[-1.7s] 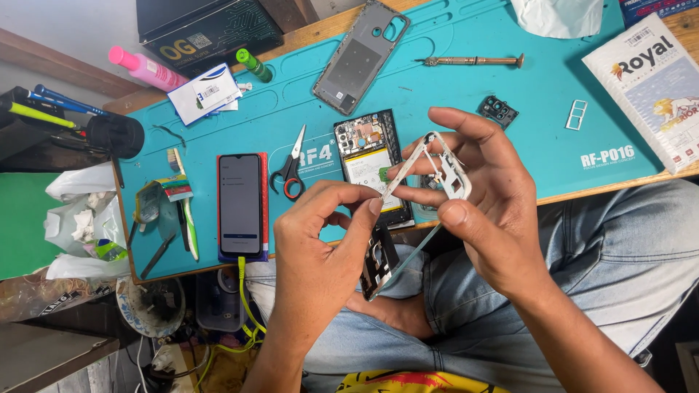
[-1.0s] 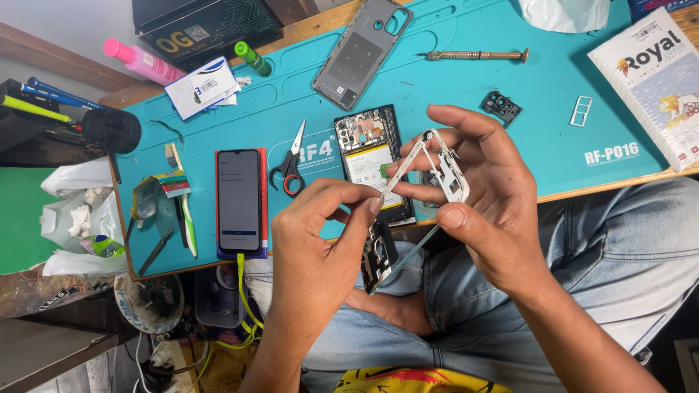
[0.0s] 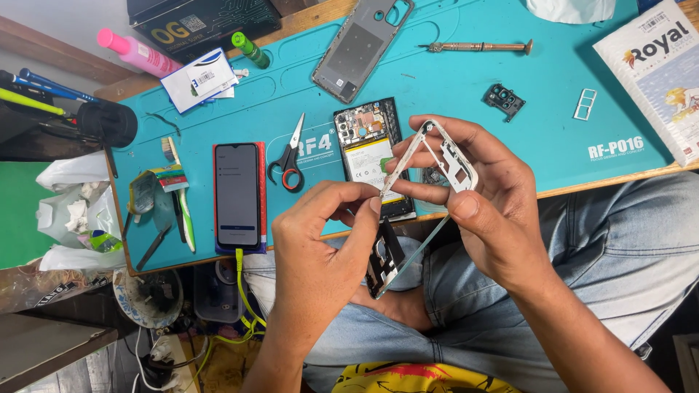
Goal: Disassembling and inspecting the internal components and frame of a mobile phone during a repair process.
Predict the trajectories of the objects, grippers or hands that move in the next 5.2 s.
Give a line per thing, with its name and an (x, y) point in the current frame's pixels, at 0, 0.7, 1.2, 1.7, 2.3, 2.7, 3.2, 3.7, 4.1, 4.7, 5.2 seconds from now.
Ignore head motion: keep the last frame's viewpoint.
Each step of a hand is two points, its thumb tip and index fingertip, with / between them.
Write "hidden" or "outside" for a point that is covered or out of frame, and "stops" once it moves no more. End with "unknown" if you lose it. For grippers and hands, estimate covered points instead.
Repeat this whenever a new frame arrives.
white phone midframe: (417, 204) (417, 210) (416, 211) (420, 202) (421, 208) (426, 212) (428, 210) (431, 214) (435, 202) (421, 204) (539, 73)
left hand: (372, 210)/(374, 198) (372, 215)/(375, 206) (372, 212)/(373, 205) (374, 210)/(381, 200) (374, 210)/(375, 204) (375, 209)/(373, 198) (374, 210)/(374, 202) (374, 211)/(371, 202) (374, 209)/(378, 196) (376, 204)/(376, 193) (399, 208)/(398, 201)
right hand: (449, 201)/(421, 122) (443, 222)/(414, 128) (442, 240)/(410, 133) (459, 169)/(421, 117) (453, 207)/(418, 123) (455, 245)/(426, 130) (456, 246)/(426, 128) (464, 248)/(430, 130) (481, 188)/(433, 111) (457, 187)/(432, 125) (600, 90)/(635, 38)

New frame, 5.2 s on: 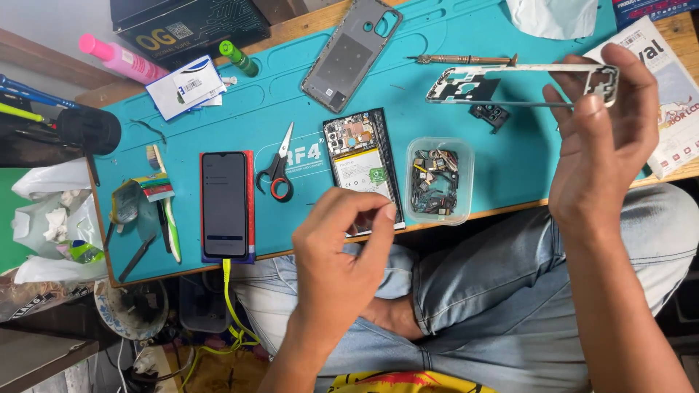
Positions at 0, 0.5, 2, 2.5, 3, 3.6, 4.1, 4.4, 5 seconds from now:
white phone midframe: (522, 85) (506, 93) (491, 91) stops
left hand: (388, 216)/(387, 209) (411, 208)/(415, 200) (256, 255)/(209, 229) (249, 255)/(185, 234) (252, 254)/(184, 237) (254, 255)/(189, 237) (257, 255)/(190, 235) (257, 255)/(189, 235) (262, 256)/(204, 230)
right hand: (579, 103)/(610, 55) (545, 118)/(606, 48) unknown

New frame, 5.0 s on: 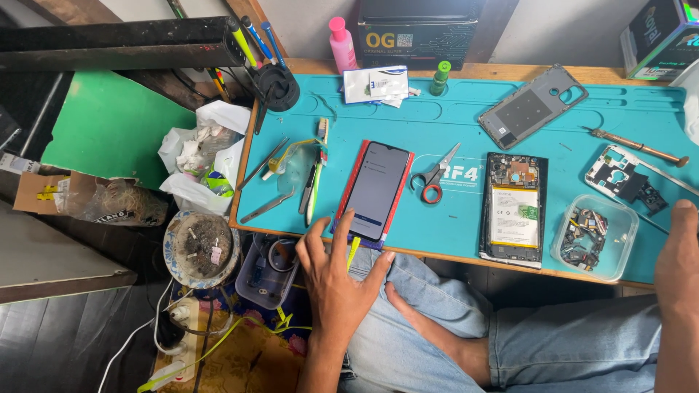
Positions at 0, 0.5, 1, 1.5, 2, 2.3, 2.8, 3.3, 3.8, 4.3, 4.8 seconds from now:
clear plastic tub of small phone parts: (594, 238) (594, 238) (594, 238) (594, 238) (594, 238) (594, 238) (594, 238) (594, 238) (595, 240) (603, 269) (580, 249)
left hand: (391, 254)/(352, 212) (392, 258)/(359, 214) (393, 258)/(354, 212) (394, 256)/(347, 210) (393, 257)/(346, 211) (394, 257)/(347, 211) (393, 258)/(345, 213) (530, 293)/(518, 256) (589, 283)/(593, 264) (580, 282)/(586, 268) (567, 271)/(569, 258)
right hand: (694, 209)/(670, 220) (691, 208)/(667, 218) (692, 210)/(667, 222) (691, 211)/(671, 219) (689, 212)/(671, 220) (691, 210)/(669, 221) (686, 209)/(671, 228) (660, 240)/(694, 199) (621, 234)/(626, 213) outside/(592, 214) (598, 317)/(584, 210)

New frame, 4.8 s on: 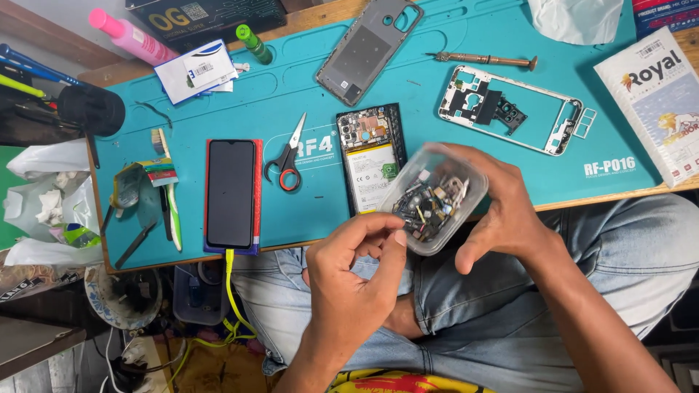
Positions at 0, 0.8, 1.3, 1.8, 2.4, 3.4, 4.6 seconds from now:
clear plastic tub of small phone parts: (434, 200) (417, 203) (415, 212) (414, 209) (411, 210) stops
left hand: (398, 242)/(399, 226) (397, 265)/(389, 213) (420, 270)/(402, 218) (423, 275)/(401, 213) (377, 257)/(392, 224) (432, 269)/(395, 211) (393, 214)/(391, 211)
right hand: (450, 275)/(434, 152) (413, 246)/(424, 155) (411, 258)/(427, 166) (414, 248)/(427, 163) (410, 249)/(425, 164) (406, 244)/(429, 168) (405, 247)/(420, 169)

